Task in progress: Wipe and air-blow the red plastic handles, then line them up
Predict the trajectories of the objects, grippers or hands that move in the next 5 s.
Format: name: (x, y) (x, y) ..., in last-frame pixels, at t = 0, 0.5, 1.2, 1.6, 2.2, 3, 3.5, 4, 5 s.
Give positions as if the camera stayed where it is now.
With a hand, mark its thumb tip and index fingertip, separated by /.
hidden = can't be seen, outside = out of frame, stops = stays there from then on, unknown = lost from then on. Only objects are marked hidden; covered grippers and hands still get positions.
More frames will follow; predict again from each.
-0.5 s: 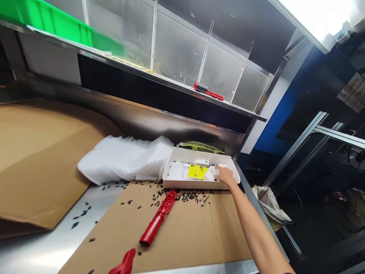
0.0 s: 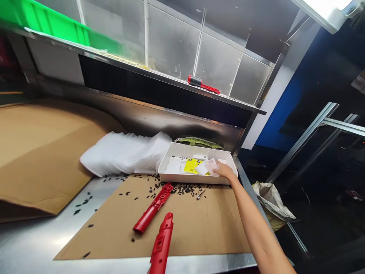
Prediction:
red plastic handle with black grip: hidden hidden (210, 246) (213, 242) (207, 235) (206, 237) (201, 233) (198, 232) (203, 232)
white wiping pad: (211, 166) (229, 198) (218, 225) (220, 218) (205, 235) (209, 223) (234, 196) (248, 222) (214, 210)
right hand: (213, 170)/(216, 164) (234, 198)/(230, 180) (221, 224)/(215, 211) (217, 229)/(212, 214) (213, 229)/(209, 218) (218, 215)/(216, 215) (235, 196)/(231, 195) (245, 220)/(248, 202) (211, 223)/(205, 216)

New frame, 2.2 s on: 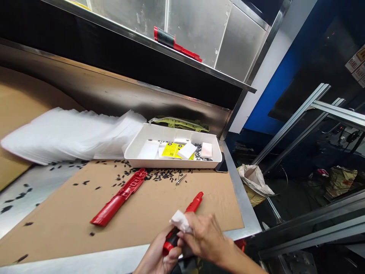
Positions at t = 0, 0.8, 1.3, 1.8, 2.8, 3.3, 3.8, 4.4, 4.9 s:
red plastic handle with black grip: (184, 221) (182, 223) (176, 220) (171, 221) (178, 218) (183, 221) (185, 217) stops
white wiping pad: (181, 221) (187, 209) (215, 180) (227, 205) (193, 195) (197, 202) (201, 199) (200, 205) (204, 196)
left hand: (178, 225)/(182, 226) (180, 226)/(177, 225) (179, 226)/(164, 238) (173, 232)/(168, 234) (172, 224)/(176, 224) (179, 226)/(184, 213) (185, 209)/(184, 209) (183, 236)/(180, 205) (181, 235)/(173, 204)
right hand: (189, 214)/(186, 204) (197, 200)/(195, 200) (215, 180)/(213, 179) (224, 204)/(229, 186) (188, 209)/(181, 202) (197, 198)/(190, 192) (200, 200)/(193, 195) (197, 214)/(190, 206) (196, 214)/(190, 205)

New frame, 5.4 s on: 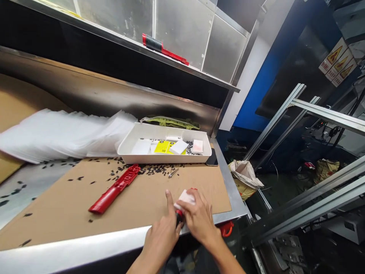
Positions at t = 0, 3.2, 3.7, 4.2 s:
red plastic handle with black grip: (180, 215) hidden hidden outside
white wiping pad: (185, 200) (199, 147) stops
orange air blow gun: (226, 228) (226, 228) (226, 229) (309, 254)
right hand: (181, 213)/(172, 207) (196, 147)/(198, 138) (219, 233)/(220, 233) (305, 258)/(291, 239)

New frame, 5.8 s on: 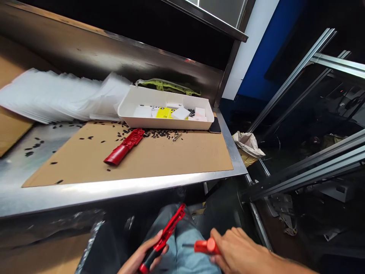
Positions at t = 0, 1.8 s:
left hand: (169, 232)/(169, 242) (161, 248)/(158, 234)

